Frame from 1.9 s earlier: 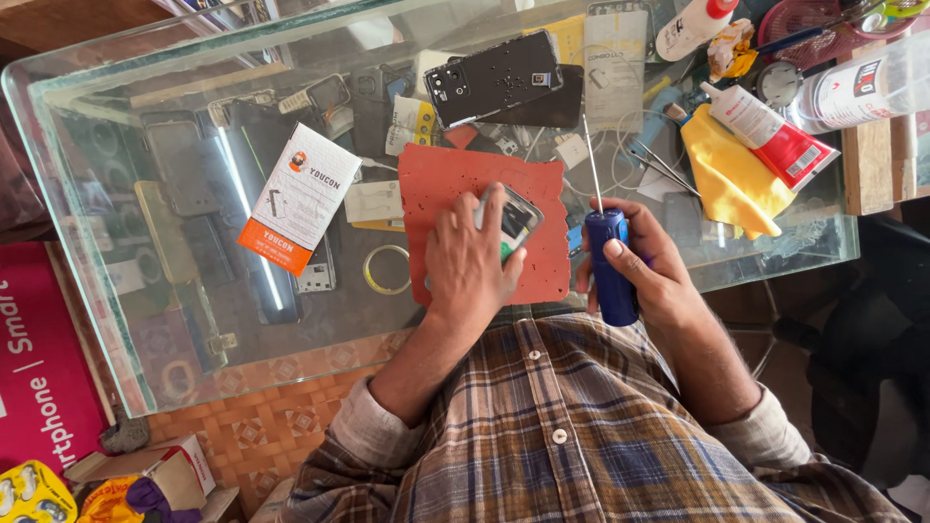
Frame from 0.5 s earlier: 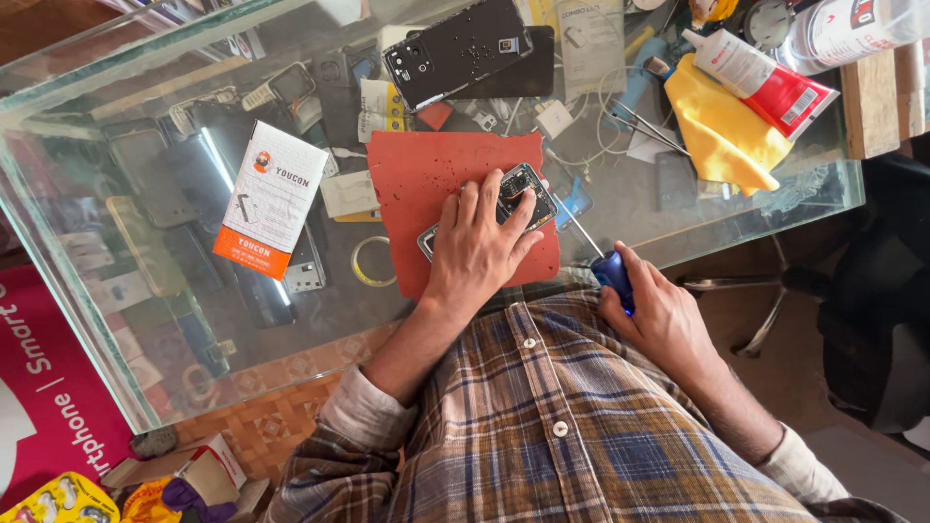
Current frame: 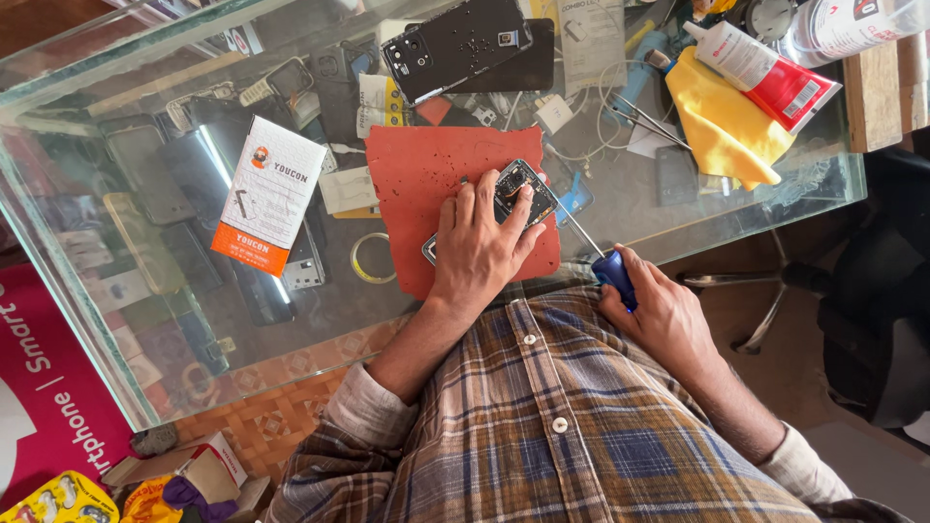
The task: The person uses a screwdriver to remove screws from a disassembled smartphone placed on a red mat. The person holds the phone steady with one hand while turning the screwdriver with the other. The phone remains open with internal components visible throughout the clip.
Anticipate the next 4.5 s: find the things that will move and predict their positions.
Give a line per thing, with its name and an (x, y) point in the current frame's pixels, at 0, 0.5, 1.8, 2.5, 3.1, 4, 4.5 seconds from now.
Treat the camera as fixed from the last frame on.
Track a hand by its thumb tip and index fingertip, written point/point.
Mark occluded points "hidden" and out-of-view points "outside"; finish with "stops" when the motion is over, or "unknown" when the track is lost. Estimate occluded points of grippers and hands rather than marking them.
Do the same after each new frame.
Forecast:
opened smartphone with exposed internals: (490, 215) (490, 215) (454, 211) stops
blue electric screwdriver: (613, 272) (612, 273) (607, 250) (586, 258) (589, 260) (586, 254) (584, 254)
left hand: (539, 227)/(525, 188) (538, 225)/(524, 186) (492, 222)/(509, 192) stops
right hand: (604, 292)/(619, 246) (605, 293)/(618, 249) (606, 273)/(607, 231) (580, 276)/(590, 234) (580, 280)/(596, 239) (578, 274)/(593, 234) (576, 272)/(591, 234)

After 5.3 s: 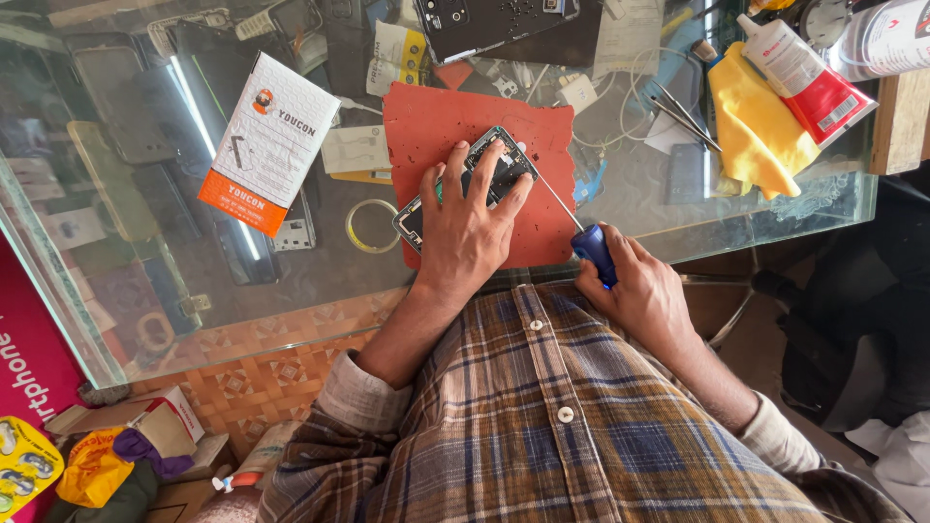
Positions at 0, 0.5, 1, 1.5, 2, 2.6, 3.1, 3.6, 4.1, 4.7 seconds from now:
opened smartphone with exposed internals: (465, 192) (475, 193) (479, 201) (479, 200) (480, 202) (485, 207) stops
blue electric screwdriver: (593, 245) (596, 237) (594, 225) (589, 222) (588, 221) (591, 214) (591, 212) (590, 211) (593, 209) (595, 202)
left hand: (510, 209)/(526, 172) (525, 184)/(452, 123) (522, 178)/(454, 132) (523, 180)/(458, 131) (522, 179)/(458, 130) (535, 212)/(491, 135) stops
right hand: (583, 266)/(602, 225) (588, 258)/(603, 218) (585, 246)/(599, 208) (580, 242)/(598, 203) (580, 242)/(595, 204) (584, 235)/(594, 195) (585, 233)/(595, 195) (584, 232)/(593, 195) (587, 230)/(594, 191) (590, 223)/(600, 182)

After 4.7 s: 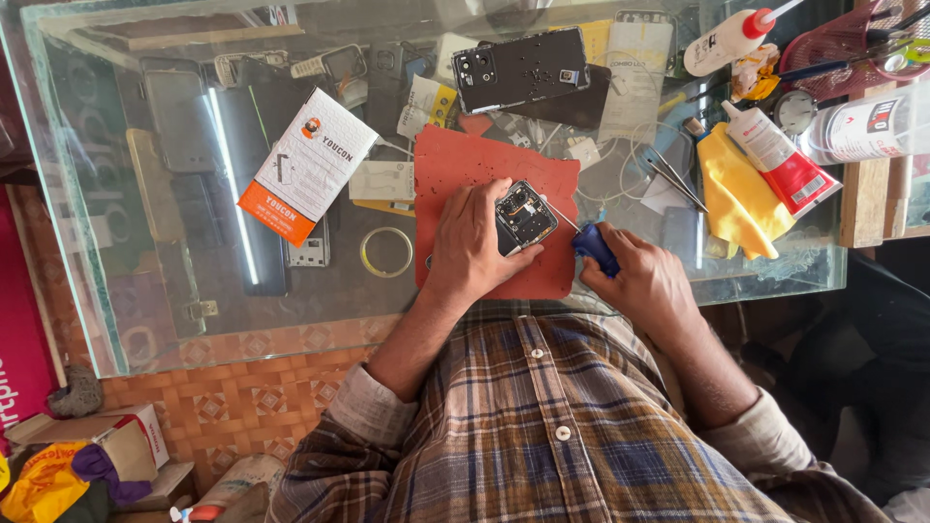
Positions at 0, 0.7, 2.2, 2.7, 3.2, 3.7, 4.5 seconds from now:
opened smartphone with exposed internals: (494, 240) (470, 217) (462, 209) (462, 208) (464, 212) (463, 213) (469, 207)
blue electric screwdriver: (593, 244) (621, 212) (613, 239) (612, 241) (604, 259) (601, 255) (608, 249)
left hand: (536, 249)/(506, 180) (523, 255)/(503, 168) (524, 250)/(520, 182) (523, 251)/(517, 183) (529, 254)/(512, 183) (527, 252)/(516, 188) (530, 251)/(446, 172)
right hand: (587, 263)/(599, 226) (616, 232)/(620, 190) (611, 260)/(613, 218) (611, 263)/(612, 222) (596, 277)/(606, 239) (593, 276)/(604, 236) (604, 269)/(605, 229)

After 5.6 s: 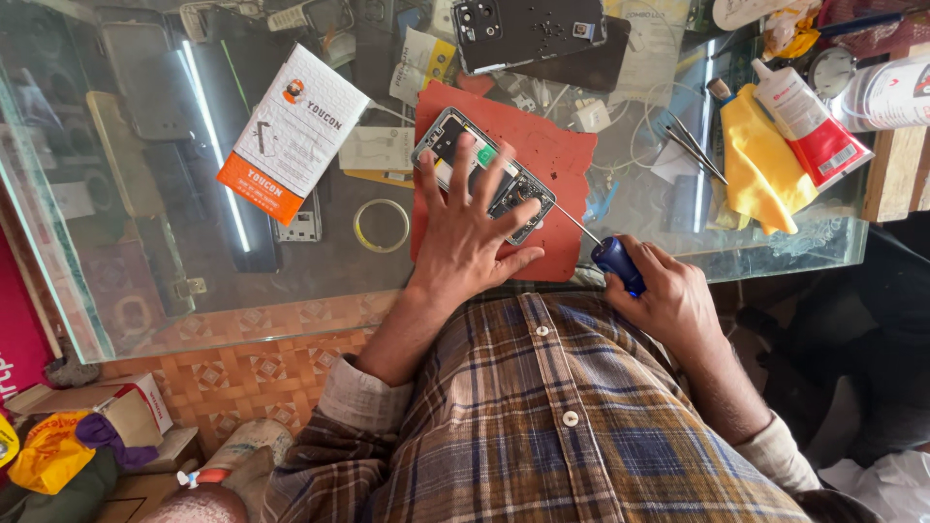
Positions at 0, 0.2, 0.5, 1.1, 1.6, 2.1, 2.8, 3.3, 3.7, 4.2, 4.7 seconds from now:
left hand: (543, 253)/(534, 200) (547, 250)/(543, 208) (540, 240)/(548, 198) (532, 236)/(544, 201) stops
right hand: (609, 278)/(620, 237) (611, 280)/(623, 239) (609, 278)/(620, 238) (611, 280)/(621, 236) (609, 276)/(617, 233) (603, 272)/(610, 224) (646, 261)/(606, 237) (619, 283)/(599, 223) (619, 285)/(600, 221) (615, 288)/(597, 224) (616, 262)/(599, 226)

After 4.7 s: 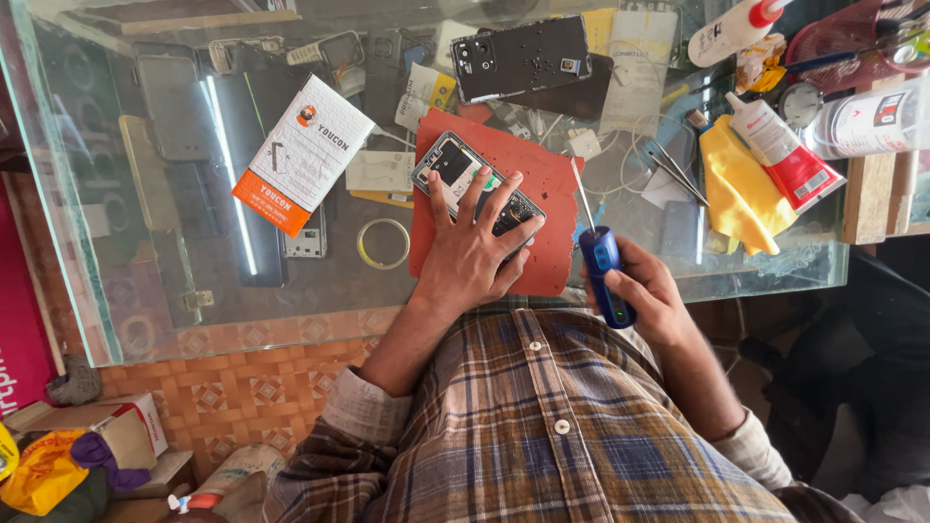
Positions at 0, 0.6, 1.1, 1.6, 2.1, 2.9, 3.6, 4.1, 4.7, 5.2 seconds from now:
blue electric screwdriver: (603, 264) (610, 270) (608, 268) (603, 264) (599, 262) (599, 262) (600, 257) (599, 254) (595, 248) (593, 246)
right hand: (606, 278)/(590, 245) (605, 289)/(612, 248) (601, 288)/(608, 249) (597, 283)/(605, 245) (596, 284)/(601, 244) (596, 282)/(602, 243) (598, 279)/(603, 240) (598, 272)/(603, 237) (595, 268)/(600, 231) (588, 266)/(596, 228)

